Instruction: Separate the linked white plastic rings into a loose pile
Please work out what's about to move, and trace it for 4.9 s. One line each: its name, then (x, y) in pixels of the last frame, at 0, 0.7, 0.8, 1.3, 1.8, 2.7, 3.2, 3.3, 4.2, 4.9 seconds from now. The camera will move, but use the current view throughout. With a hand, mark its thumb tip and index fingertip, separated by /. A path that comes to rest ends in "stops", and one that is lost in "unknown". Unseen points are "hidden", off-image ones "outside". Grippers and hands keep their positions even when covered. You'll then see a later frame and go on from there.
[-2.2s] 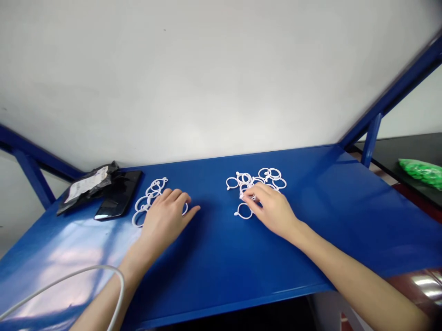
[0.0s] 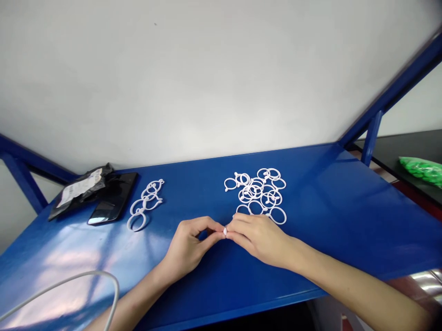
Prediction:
white plastic ring: (225, 231) (251, 193) (251, 194) hidden hidden hidden hidden hidden hidden hidden
white plastic ring: (151, 202) (160, 202) (161, 202) (222, 229) (225, 227) (226, 232) (251, 192) (251, 194) hidden hidden
white plastic ring: (137, 222) (137, 222) (137, 222) (137, 222) (137, 222) (137, 222) (168, 226) (174, 227) (222, 235) (224, 227)
left hand: (225, 232)/(226, 235) (160, 201)/(159, 195) (164, 201)/(167, 196) (222, 233)/(225, 230) (222, 225)/(224, 226) (223, 236)/(233, 235) (165, 201)/(158, 194) (158, 203)/(155, 197) (219, 237)/(221, 238) (220, 227)/(224, 224)
right hand: (227, 233)/(226, 237) (249, 193)/(248, 187) (247, 196)/(245, 189) (226, 232)/(223, 225) (227, 226)/(226, 227) (229, 233)/(227, 237) (249, 191)/(249, 193) (250, 191)/(250, 190) (225, 238)/(222, 229) (226, 229)/(225, 231)

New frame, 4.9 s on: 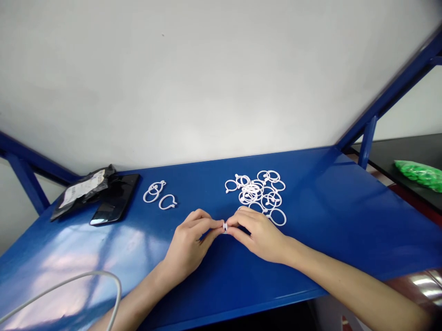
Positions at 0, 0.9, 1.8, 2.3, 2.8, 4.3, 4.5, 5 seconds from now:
white plastic ring: (225, 227) (226, 237) hidden hidden hidden hidden hidden hidden
white plastic ring: (167, 202) (167, 202) (216, 221) (224, 227) (226, 227) (256, 197) hidden hidden
white plastic ring: (156, 188) (156, 188) (156, 188) (156, 188) (156, 188) (171, 194) (197, 203) (225, 226)
left hand: (221, 227)/(225, 224) (221, 233)/(228, 240) (216, 227)/(216, 229) (220, 228)/(220, 229) (221, 228)/(225, 229) (177, 195)/(177, 194) (198, 206)/(196, 202) (220, 226)/(220, 228)
right hand: (227, 229)/(226, 231) (227, 238)/(227, 242) (233, 219)/(227, 213) (227, 230)/(226, 230) (227, 229)/(225, 230) (250, 193)/(250, 194) (237, 212)/(235, 209) (228, 227)/(224, 228)

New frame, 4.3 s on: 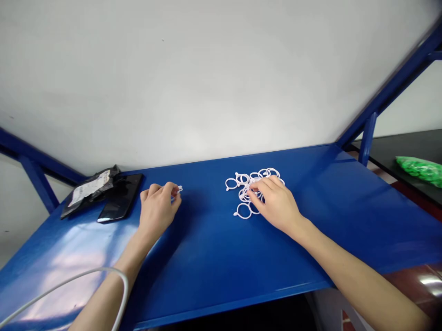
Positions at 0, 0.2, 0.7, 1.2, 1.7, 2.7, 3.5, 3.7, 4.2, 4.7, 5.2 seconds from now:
white plastic ring: (173, 192) (198, 200) (225, 220) (226, 223) (227, 224) hidden hidden hidden hidden hidden hidden
white plastic ring: (155, 193) (155, 193) (155, 193) (155, 193) (155, 193) (218, 219) (229, 225) (226, 220) (225, 223) (226, 229) (227, 220)
left hand: (179, 193)/(179, 192) (199, 203)/(198, 199) (220, 221)/(221, 223) (221, 224)/(225, 225) (225, 228)/(230, 227) (211, 220)/(214, 221) (225, 224)/(224, 226) (223, 222)/(222, 224) (223, 223)/(225, 224) (225, 234)/(225, 237) (223, 227)/(227, 223)
right hand: (249, 190)/(250, 191) (237, 208)/(234, 205) (228, 222)/(224, 223) (227, 226)/(226, 229) (228, 226)/(229, 231) (226, 224)/(223, 216) (230, 216)/(229, 219) (229, 218)/(228, 220) (225, 225)/(225, 228) (228, 234)/(227, 239) (229, 223)/(228, 225)

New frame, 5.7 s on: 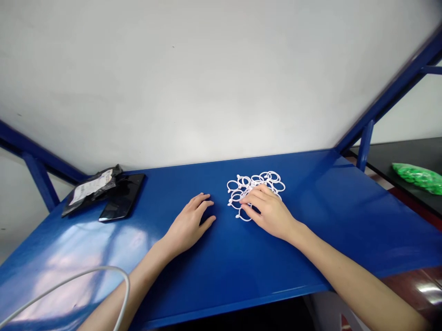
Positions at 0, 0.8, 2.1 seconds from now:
right hand: (243, 205)/(239, 205) (227, 255)/(226, 245) (227, 248)/(228, 242)

